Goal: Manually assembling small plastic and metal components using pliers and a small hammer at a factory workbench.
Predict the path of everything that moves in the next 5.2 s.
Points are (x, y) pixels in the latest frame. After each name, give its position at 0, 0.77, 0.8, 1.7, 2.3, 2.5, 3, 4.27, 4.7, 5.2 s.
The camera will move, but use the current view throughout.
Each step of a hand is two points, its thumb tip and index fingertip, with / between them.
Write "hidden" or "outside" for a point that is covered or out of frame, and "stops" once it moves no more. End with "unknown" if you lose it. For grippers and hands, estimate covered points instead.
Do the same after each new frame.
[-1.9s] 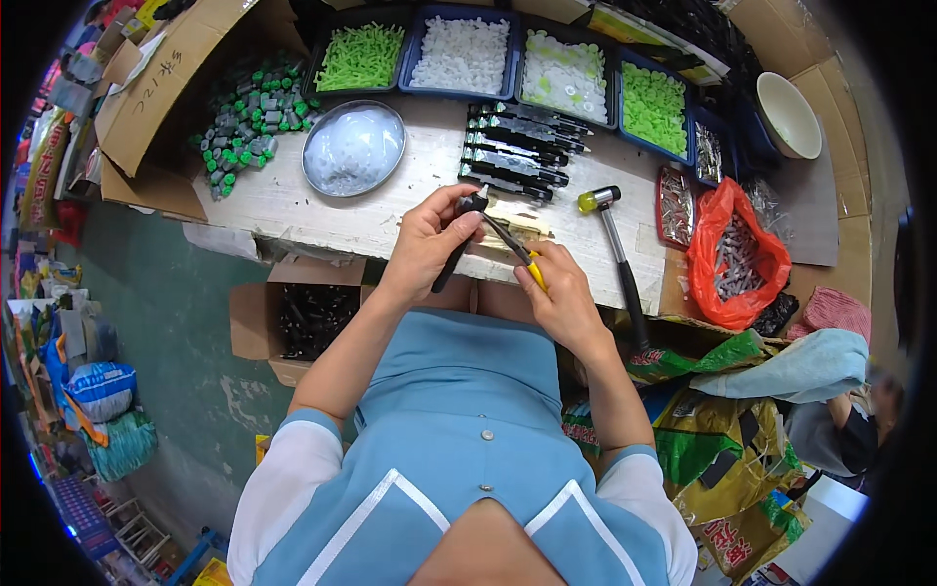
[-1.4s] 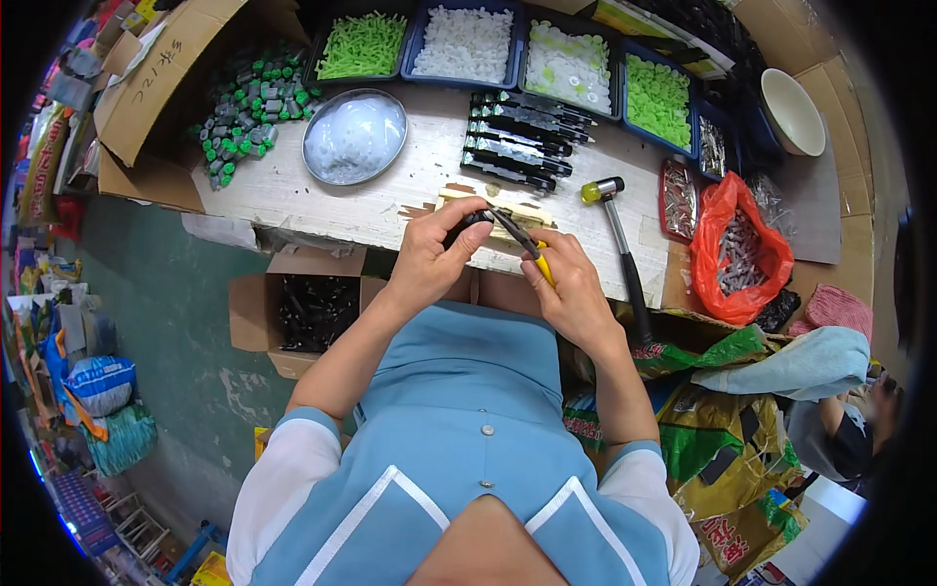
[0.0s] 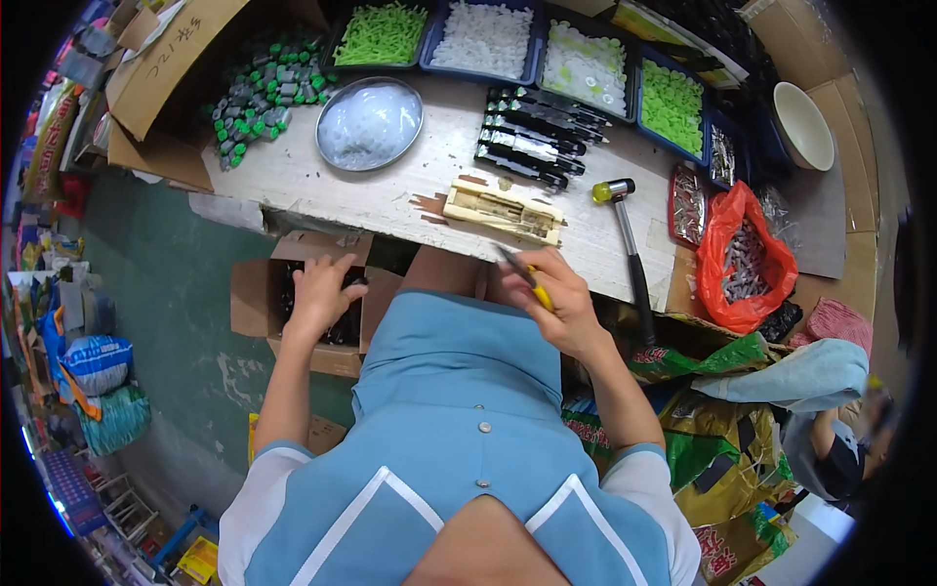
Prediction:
yellow-handled needle-nose pliers: (531, 280) (578, 236) (576, 236) (533, 244) (500, 271) (508, 262) (560, 247) (525, 256) (526, 256) (521, 267)
black plastic and metal assembly: hidden (478, 116) (474, 130) (473, 214) (420, 285) (381, 273) hidden hidden hidden hidden
left hand: (373, 280)/(369, 258) (487, 100)/(499, 88) (478, 109)/(487, 91) (488, 220)/(484, 192) (437, 248)/(460, 253) (390, 276)/(390, 266) (566, 133)/(570, 115) (478, 221)/(488, 225) (452, 216)/(477, 228) (462, 227)/(473, 219)
right hand: (511, 295)/(515, 288) (566, 254)/(563, 253) (564, 251)/(561, 248) (528, 262)/(533, 247) (503, 296)/(516, 289) (506, 288)/(522, 282) (551, 267)/(563, 267) (525, 275)/(538, 273) (518, 282)/(530, 272) (514, 289)/(528, 280)

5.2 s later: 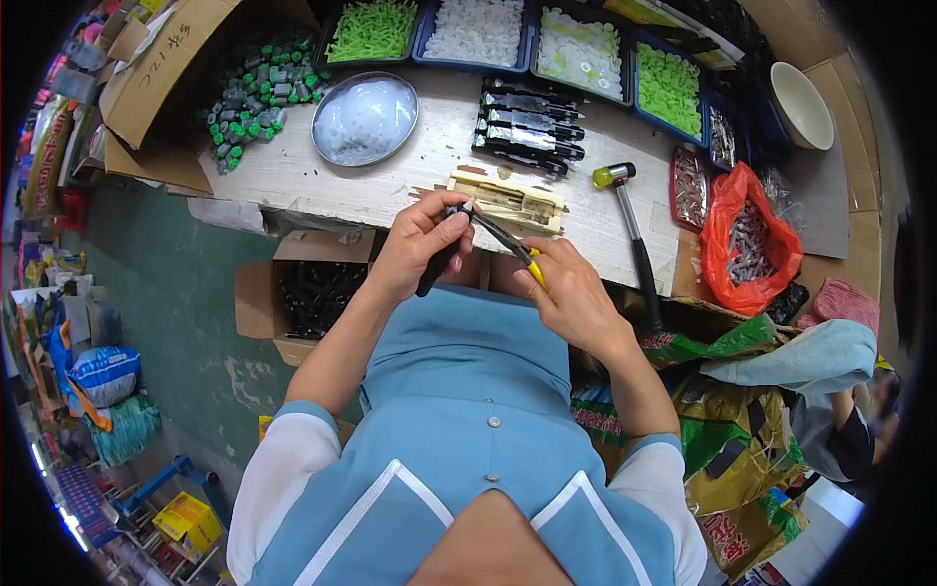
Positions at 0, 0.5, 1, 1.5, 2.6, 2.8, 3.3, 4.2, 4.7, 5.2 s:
yellow-handled needle-nose pliers: (524, 255) (524, 261) (535, 253) (549, 251) (538, 231) (537, 237) (504, 268) (579, 232) (538, 231) (515, 261)
black plastic and metal assembly: (441, 255) (449, 225) (441, 224) hidden hidden hidden hidden hidden hidden hidden
black plastic and metal assembly: hidden hidden hidden hidden (471, 207) (472, 211) (420, 290) hidden hidden hidden
black plastic and metal assembly: hidden hidden hidden hidden hidden hidden hidden (481, 120) (470, 205) (431, 278)
left hand: (462, 217)/(473, 209) (466, 223)/(473, 208) (456, 226)/(447, 205) (385, 267)/(377, 253) (486, 204)/(490, 191) (490, 213)/(489, 196) (441, 258)/(457, 265) (486, 135)/(493, 110) (488, 205)/(488, 191) (454, 239)/(474, 246)
right hand: (518, 278)/(532, 268) (519, 281)/(535, 279) (526, 274)/(541, 266) (543, 270)/(554, 261) (530, 249)/(539, 240) (529, 253)/(539, 246) (510, 290)/(520, 280) (569, 250)/(578, 242) (530, 248)/(538, 238) (518, 285)/(530, 279)

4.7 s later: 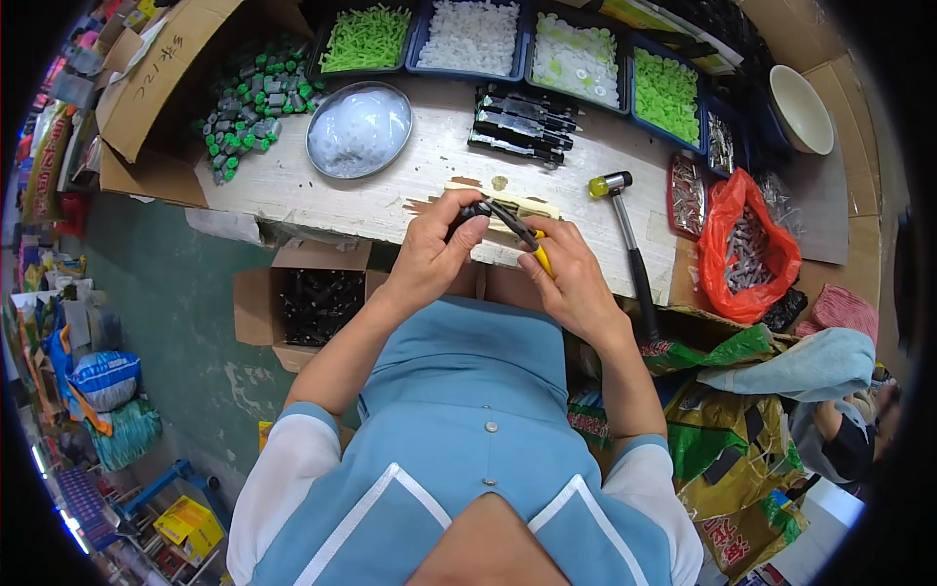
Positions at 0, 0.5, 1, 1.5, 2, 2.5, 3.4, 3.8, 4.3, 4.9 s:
yellow-handled needle-nose pliers: (533, 243) (510, 274) (527, 261) (557, 247) (533, 243) (529, 253) (532, 257) (565, 246) (533, 239) (520, 274)
black plastic and metal assembly: (464, 218) (426, 292) hidden hidden hidden hidden hidden hidden hidden hidden
black plastic and metal assembly: hidden hidden hidden (506, 105) (464, 216) (468, 225) hidden hidden hidden hidden
black plastic and metal assembly: hidden hidden hidden hidden hidden hidden hidden (507, 126) (460, 215) (435, 290)
left hand: (482, 219)/(483, 204) (448, 253)/(469, 260) (420, 242)/(414, 226) (505, 125)/(509, 104) (484, 220)/(484, 199) (486, 231)/(481, 204) (469, 198)/(467, 180) (498, 139)/(502, 120) (482, 218)/(483, 200) (456, 243)/(473, 259)
right hand: (524, 261)/(534, 251) (513, 297)/(525, 292) (519, 281)/(533, 273) (550, 268)/(560, 262) (525, 259)/(534, 250) (521, 275)/(534, 266) (528, 278)/(538, 270) (556, 265)/(564, 255) (526, 259)/(532, 247) (523, 297)/(534, 288)

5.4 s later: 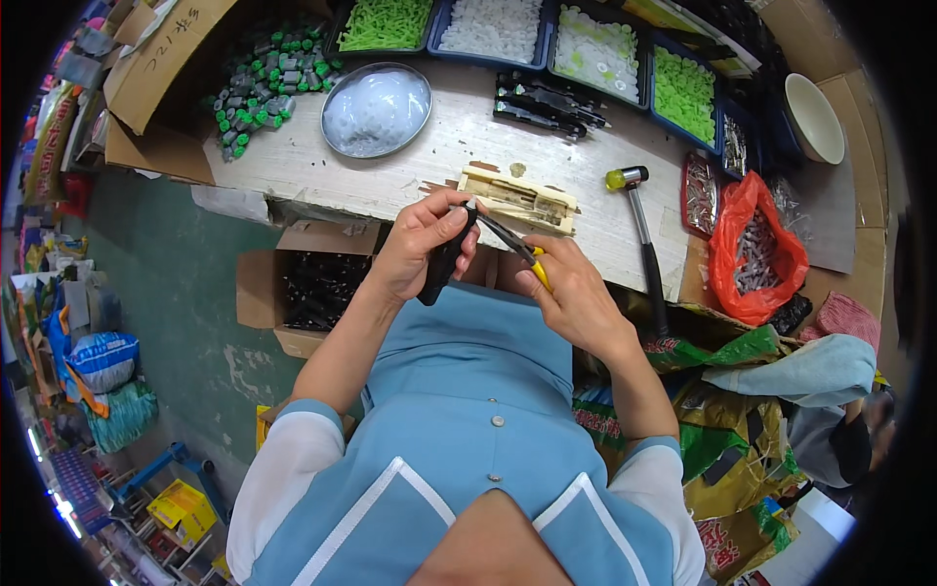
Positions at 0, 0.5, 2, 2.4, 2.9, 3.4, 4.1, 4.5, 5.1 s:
yellow-handled needle-nose pliers: (529, 256) (531, 260) (587, 244) (576, 219) (558, 234) (505, 259) (570, 231) (550, 210) (548, 240)
black plastic and metal assembly: (445, 256) (456, 217) hidden hidden hidden hidden hidden hidden hidden
black plastic and metal assembly: hidden hidden hidden (486, 189) (499, 199) (408, 288) hidden hidden hidden
black plastic and metal assembly: hidden hidden hidden (527, 135) (527, 135) (527, 135) (533, 118) (477, 173) (480, 203)
left hand: (461, 210)/(481, 208) (473, 218)/(481, 202) (556, 131)/(559, 117) (506, 163)/(516, 147) (519, 206)/(514, 184) (430, 255)/(440, 259) (529, 134)/(530, 111) (497, 175)/(501, 158) (501, 208)/(505, 195)
right hand: (520, 279)/(536, 272) (520, 282)/(539, 282) (579, 264)/(589, 256) (566, 239)/(573, 227) (549, 251)/(557, 242) (508, 281)/(524, 268) (559, 251)/(570, 246) (540, 230)/(548, 216) (538, 260)/(553, 259)

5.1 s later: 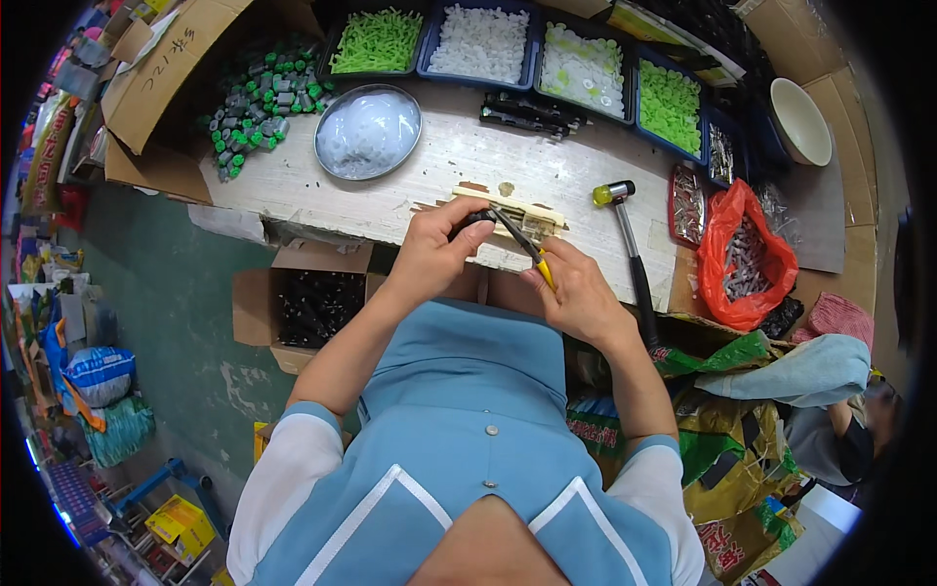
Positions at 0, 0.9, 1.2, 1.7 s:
yellow-handled needle-nose pliers: (536, 256) (539, 254) (546, 244) (558, 227)
black plastic and metal assembly: hidden hidden (487, 134) (513, 154)
left hand: (489, 227)/(493, 214) (523, 154)/(524, 131) (548, 140)/(549, 130) (500, 184)/(500, 157)

